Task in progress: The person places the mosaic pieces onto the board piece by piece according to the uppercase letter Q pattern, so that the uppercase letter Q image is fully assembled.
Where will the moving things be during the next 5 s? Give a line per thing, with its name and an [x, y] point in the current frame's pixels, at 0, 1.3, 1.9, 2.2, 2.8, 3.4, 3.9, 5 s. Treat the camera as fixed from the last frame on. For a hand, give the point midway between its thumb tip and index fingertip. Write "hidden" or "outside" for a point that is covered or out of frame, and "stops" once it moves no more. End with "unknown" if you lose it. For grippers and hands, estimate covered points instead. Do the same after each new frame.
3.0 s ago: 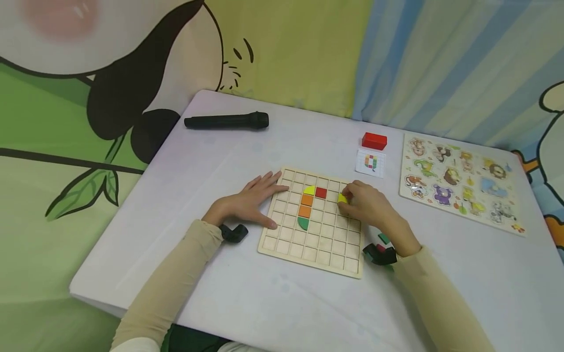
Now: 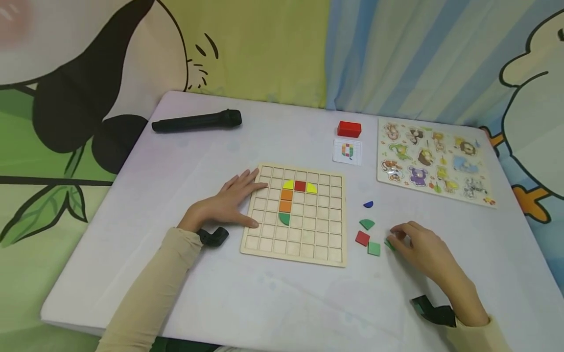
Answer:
green square tile: [389, 243] [374, 226] [338, 210] [324, 204] [312, 199] stops
right hand: [390, 238] [373, 232] [338, 214] [324, 207] [311, 202] [310, 202] [310, 203] [352, 225]

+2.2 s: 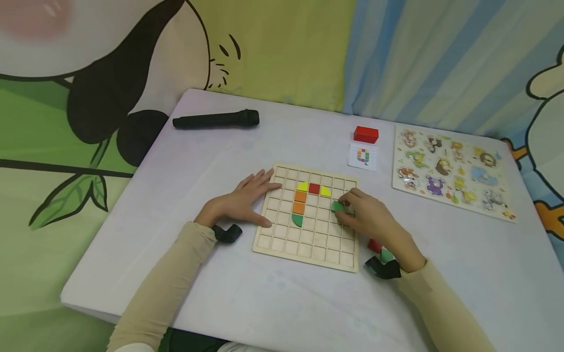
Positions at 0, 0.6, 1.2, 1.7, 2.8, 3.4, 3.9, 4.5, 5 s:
green square tile: [337, 207] [326, 202] stops
green square tile: [387, 255] [387, 255] [387, 255] [387, 255] [387, 255] [387, 255] [386, 255] [381, 247] [366, 236]
right hand: [337, 210] [324, 205] [324, 205] [323, 205] [365, 230] [389, 255] [387, 262] [383, 255] [367, 243]

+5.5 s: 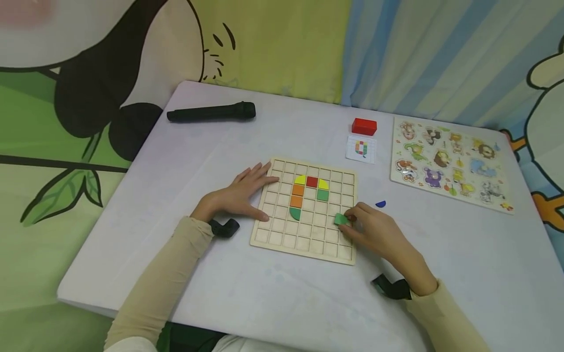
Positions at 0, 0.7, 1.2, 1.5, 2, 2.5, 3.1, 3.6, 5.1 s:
green square tile: [340, 220] [324, 208] stops
green quarter-circle tile: hidden hidden hidden hidden hidden hidden [377, 226] [381, 229] [357, 222]
right hand: [342, 225] [324, 212] [322, 213] [320, 213] [321, 212] [341, 213] [378, 226] [382, 230] [356, 227]

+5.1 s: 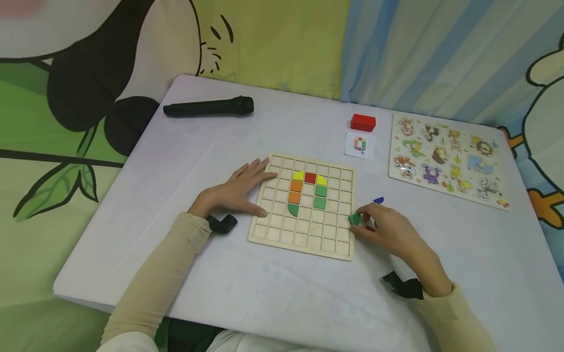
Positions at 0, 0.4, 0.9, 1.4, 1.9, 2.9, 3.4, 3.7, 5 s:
green quarter-circle tile: [355, 219] [337, 217] [322, 217] [319, 216] stops
red square tile: [370, 232] [370, 232] [370, 232] [370, 232] [370, 232] [370, 232] [370, 232] [370, 232] [358, 228]
right hand: [354, 223] [335, 221] [320, 224] [322, 222] [319, 220] [318, 217] [337, 218] [358, 229] [358, 234]

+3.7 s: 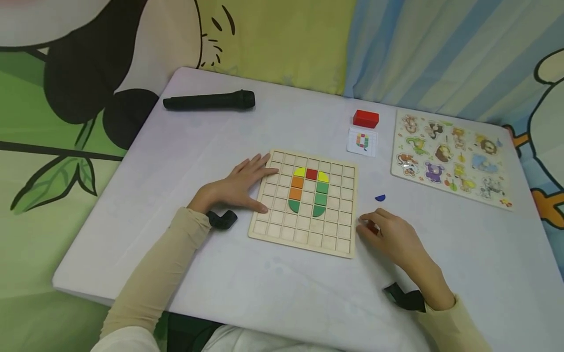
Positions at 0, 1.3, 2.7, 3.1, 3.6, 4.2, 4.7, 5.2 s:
red square tile: [372, 227] [359, 226] [307, 210] stops
right hand: [359, 227] [359, 232] [305, 215] [304, 213] [304, 213] [308, 209] [336, 204] [377, 200]

